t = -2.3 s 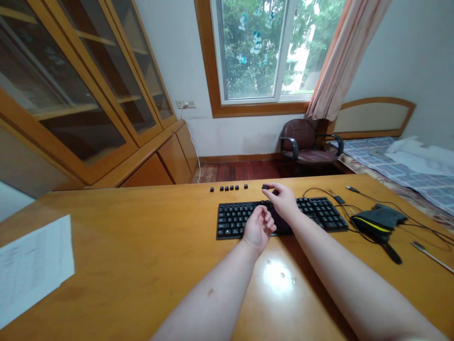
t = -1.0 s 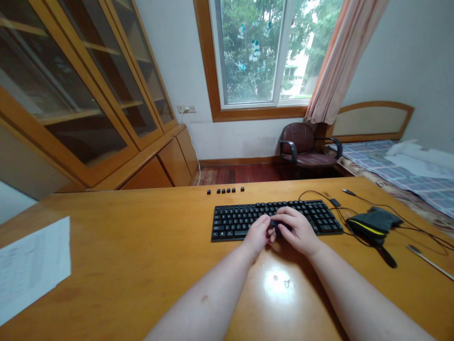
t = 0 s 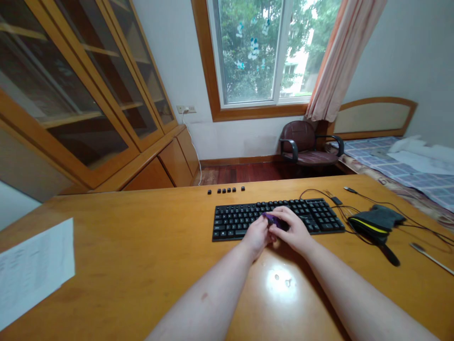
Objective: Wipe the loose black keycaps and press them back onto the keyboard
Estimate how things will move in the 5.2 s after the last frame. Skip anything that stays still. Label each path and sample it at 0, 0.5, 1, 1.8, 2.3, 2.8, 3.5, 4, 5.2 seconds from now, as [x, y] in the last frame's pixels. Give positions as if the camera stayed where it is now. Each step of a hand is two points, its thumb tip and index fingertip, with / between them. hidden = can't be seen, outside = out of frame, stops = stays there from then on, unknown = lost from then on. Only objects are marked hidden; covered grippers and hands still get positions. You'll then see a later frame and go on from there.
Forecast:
purple cloth: [276, 222] [278, 223] [277, 222] [279, 220] [277, 218] [278, 222] [277, 222] [277, 223] [280, 231]
right hand: [272, 225]/[267, 216] [270, 225]/[270, 220] [270, 224]/[269, 218] [273, 219]/[269, 213] [271, 222]/[267, 209] [276, 220]/[271, 214] [273, 223]/[271, 215] [273, 223]/[270, 217] [276, 219]/[277, 220]

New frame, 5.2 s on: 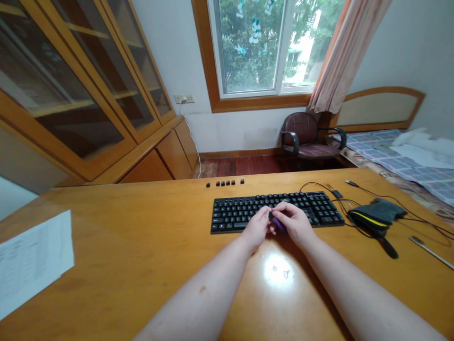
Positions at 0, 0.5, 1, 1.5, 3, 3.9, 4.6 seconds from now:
purple cloth: [279, 224] [279, 222] [281, 218] hidden hidden [250, 194] [277, 222]
black keycap: [271, 215] [268, 211] [279, 201] [254, 195] [255, 198] hidden hidden
black keycap: [242, 181] [242, 181] [242, 181] [242, 181] [242, 181] [243, 182] [275, 210]
left hand: [272, 211]/[274, 217] [270, 209]/[270, 215] [283, 227]/[282, 227] [284, 233]/[283, 231] [285, 231]/[282, 230] [283, 228]/[284, 224] [274, 209]/[277, 214]
right hand: [275, 212]/[276, 213] [281, 208]/[280, 204] [275, 204]/[272, 198] [255, 197]/[252, 194] [255, 197]/[254, 198] [244, 183]/[243, 182] [279, 214]/[274, 206]

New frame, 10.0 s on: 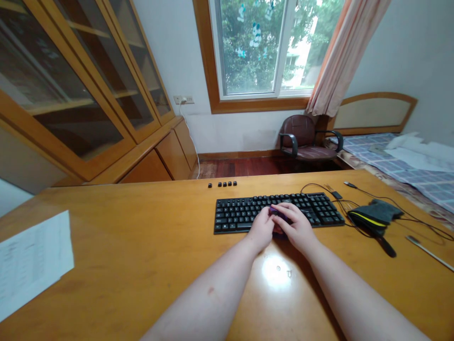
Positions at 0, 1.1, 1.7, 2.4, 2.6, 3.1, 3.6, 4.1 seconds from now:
purple cloth: [279, 215] [287, 230] [285, 226] [279, 226] [279, 227] [279, 226] [273, 219] [267, 211]
black keycap: hidden [273, 213] [276, 214] [250, 196] [250, 198] [251, 198] hidden hidden
left hand: [277, 215]/[279, 213] [274, 212]/[273, 217] [277, 212]/[277, 220] [297, 259]/[291, 261] [298, 259]/[291, 257] [295, 259]/[295, 260] [295, 259]/[289, 260] [297, 245]/[284, 250]
right hand: [277, 217]/[271, 207] [291, 215]/[284, 215] [280, 216]/[280, 211] [252, 197]/[248, 194] [253, 199]/[249, 197] [257, 200]/[250, 199] [259, 197]/[251, 196] [270, 213]/[263, 209]

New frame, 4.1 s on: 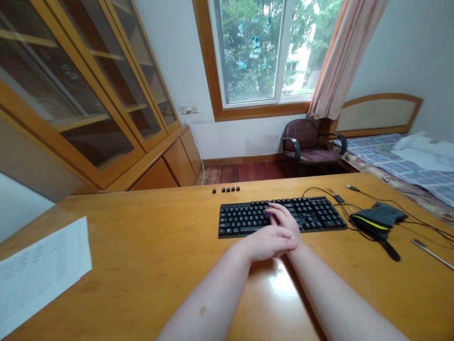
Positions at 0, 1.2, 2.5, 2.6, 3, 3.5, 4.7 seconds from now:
purple cloth: [269, 215] [271, 213] [263, 224] [264, 223] [266, 225] stops
black keycap: [238, 189] hidden [258, 215] [259, 213] [259, 212] [261, 216] [265, 215]
left hand: [297, 248]/[285, 253] [240, 189]/[238, 178] [259, 217]/[261, 211] [260, 216]/[261, 207] [260, 217]/[257, 208] [264, 221]/[259, 214] [264, 218]/[265, 213]

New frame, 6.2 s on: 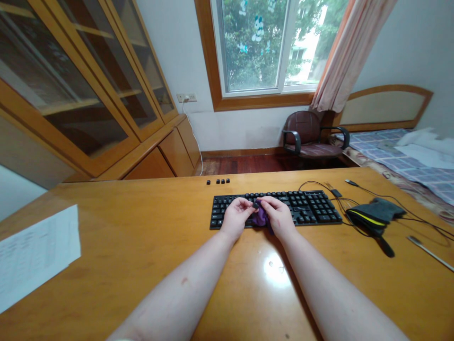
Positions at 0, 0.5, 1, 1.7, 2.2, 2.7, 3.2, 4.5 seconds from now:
black keycap: [255, 206] hidden hidden [254, 207] [255, 208] [255, 205] [255, 205] [238, 194]
left hand: [256, 208]/[249, 206] [258, 213]/[247, 210] [260, 213]/[250, 211] [259, 211]/[248, 211] [257, 210]/[247, 210] [256, 208]/[245, 209] [258, 208]/[246, 209] [241, 196]/[241, 192]
right hand: [262, 202]/[257, 200] [256, 215]/[253, 210] [256, 216]/[252, 210] [261, 205]/[260, 200] [255, 215]/[261, 203] [257, 210]/[261, 197] [255, 209]/[255, 207] [262, 202]/[260, 205]

